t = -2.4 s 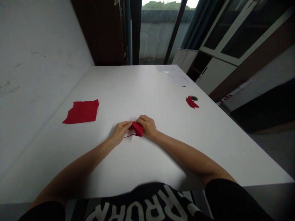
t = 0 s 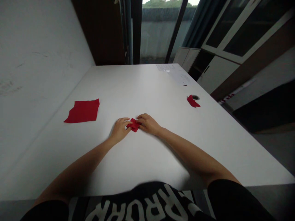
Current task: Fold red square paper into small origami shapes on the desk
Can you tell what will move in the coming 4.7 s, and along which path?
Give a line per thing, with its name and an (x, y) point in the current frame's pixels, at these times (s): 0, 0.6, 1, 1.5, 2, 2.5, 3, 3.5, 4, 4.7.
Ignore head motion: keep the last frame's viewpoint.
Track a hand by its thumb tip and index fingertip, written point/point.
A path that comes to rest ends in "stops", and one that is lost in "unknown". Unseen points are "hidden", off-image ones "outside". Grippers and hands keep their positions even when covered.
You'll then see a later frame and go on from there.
right hand: (139, 126)/(136, 124) (138, 124)/(138, 125) (137, 123)/(137, 122) (137, 123)/(137, 120) (137, 124)/(137, 122) (137, 122)/(136, 123) (137, 121)/(135, 119) (137, 122)/(134, 120) (136, 123)/(133, 124) (137, 120)/(138, 123)

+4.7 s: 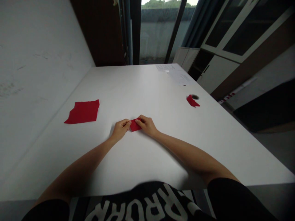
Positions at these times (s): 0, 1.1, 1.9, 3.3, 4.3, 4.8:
red origami paper: (135, 125) (136, 124) (133, 116) (130, 114) (134, 121) (134, 124)
left hand: (131, 122)/(131, 125) (130, 121)/(131, 125) (129, 119)/(128, 124) (127, 118)/(127, 122) (131, 123)/(132, 119) (129, 127)/(132, 125)
right hand: (136, 120)/(137, 123) (134, 125)/(134, 127) (136, 122)/(136, 123) (136, 121)/(137, 123) (137, 122)/(135, 122) (137, 127)/(134, 126)

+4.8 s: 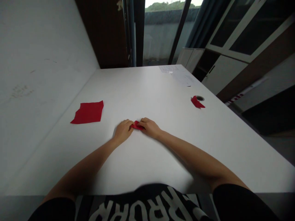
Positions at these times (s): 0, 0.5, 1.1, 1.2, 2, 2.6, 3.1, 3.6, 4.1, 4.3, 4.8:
left hand: (132, 128)/(135, 127) (134, 126)/(133, 127) (132, 126)/(133, 123) (133, 126)/(134, 123) (132, 123)/(134, 120) (133, 123)/(135, 124) (134, 124)/(135, 125) (132, 122)/(133, 126) (131, 121)/(132, 125) (132, 122)/(133, 126) (134, 123)/(134, 126)
right hand: (140, 128)/(137, 127) (140, 124)/(138, 123) (140, 125)/(140, 123) (140, 125)/(141, 124) (139, 123)/(140, 124) (138, 124)/(139, 124) (138, 125)/(138, 127) (137, 125)/(138, 128) (138, 123)/(141, 128) stops

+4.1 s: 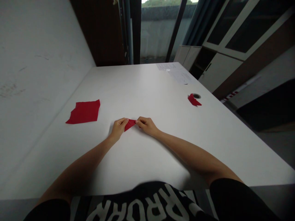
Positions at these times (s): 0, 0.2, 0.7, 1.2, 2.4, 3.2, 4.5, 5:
red origami paper: (130, 124) (134, 124) (134, 123) (133, 123) (135, 122) (135, 121) (134, 125) (134, 126)
left hand: (129, 119)/(130, 123) (130, 120)/(131, 125) (132, 121)/(132, 124) (132, 120)/(133, 124) (133, 124)/(133, 121) stops
right hand: (136, 122)/(139, 127) (135, 124)/(138, 127) (136, 124)/(140, 127) (136, 124)/(136, 128) (137, 121)/(138, 119) (136, 122)/(136, 118) (136, 123)/(136, 125) (136, 123)/(136, 125)

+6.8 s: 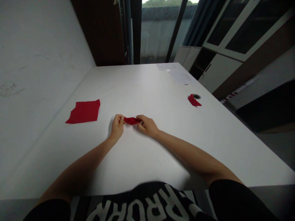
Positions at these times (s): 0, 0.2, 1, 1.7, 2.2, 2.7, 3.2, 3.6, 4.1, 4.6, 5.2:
red origami paper: (132, 121) (131, 121) (133, 120) (133, 121) (133, 123) (135, 125) (134, 125) (134, 123) (135, 126) (135, 122) (135, 122)
left hand: (123, 117)/(123, 118) (122, 117)/(123, 118) (129, 123)/(132, 115) (127, 120)/(130, 121) (132, 125)/(131, 124) (133, 126)/(132, 126) (134, 126)/(132, 126) (132, 125)/(131, 125) (133, 127)/(131, 129) (130, 124)/(129, 125) (133, 126)/(133, 129)
right hand: (139, 125)/(136, 120) (138, 125)/(135, 122) (139, 121)/(137, 122) (139, 121)/(139, 122) (138, 123)/(139, 125) (136, 127)/(136, 127) (136, 126)/(137, 127) (137, 125)/(138, 126) (135, 127)/(136, 128) (139, 122)/(140, 124) (136, 124)/(137, 125)

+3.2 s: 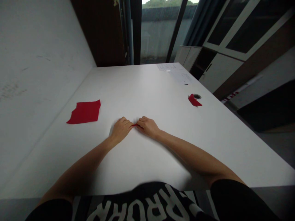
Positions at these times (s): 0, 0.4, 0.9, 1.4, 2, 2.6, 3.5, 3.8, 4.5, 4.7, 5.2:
left hand: (134, 126)/(133, 126) (133, 125)/(131, 125) (134, 127)/(132, 129) (131, 124)/(130, 125) (133, 126)/(134, 129) (135, 130)/(135, 135) (132, 125)/(130, 132) (128, 119)/(127, 126) (128, 120)/(126, 120) (131, 123)/(129, 123) (132, 124)/(129, 129)
right hand: (137, 126)/(138, 127) (138, 125)/(139, 126) (136, 127)/(137, 128) (139, 123)/(141, 124) (137, 124)/(138, 125) (140, 118)/(144, 126) (142, 115)/(146, 123) (142, 116)/(144, 122) (139, 122)/(140, 125) (137, 125)/(140, 128) (134, 129)/(138, 131)

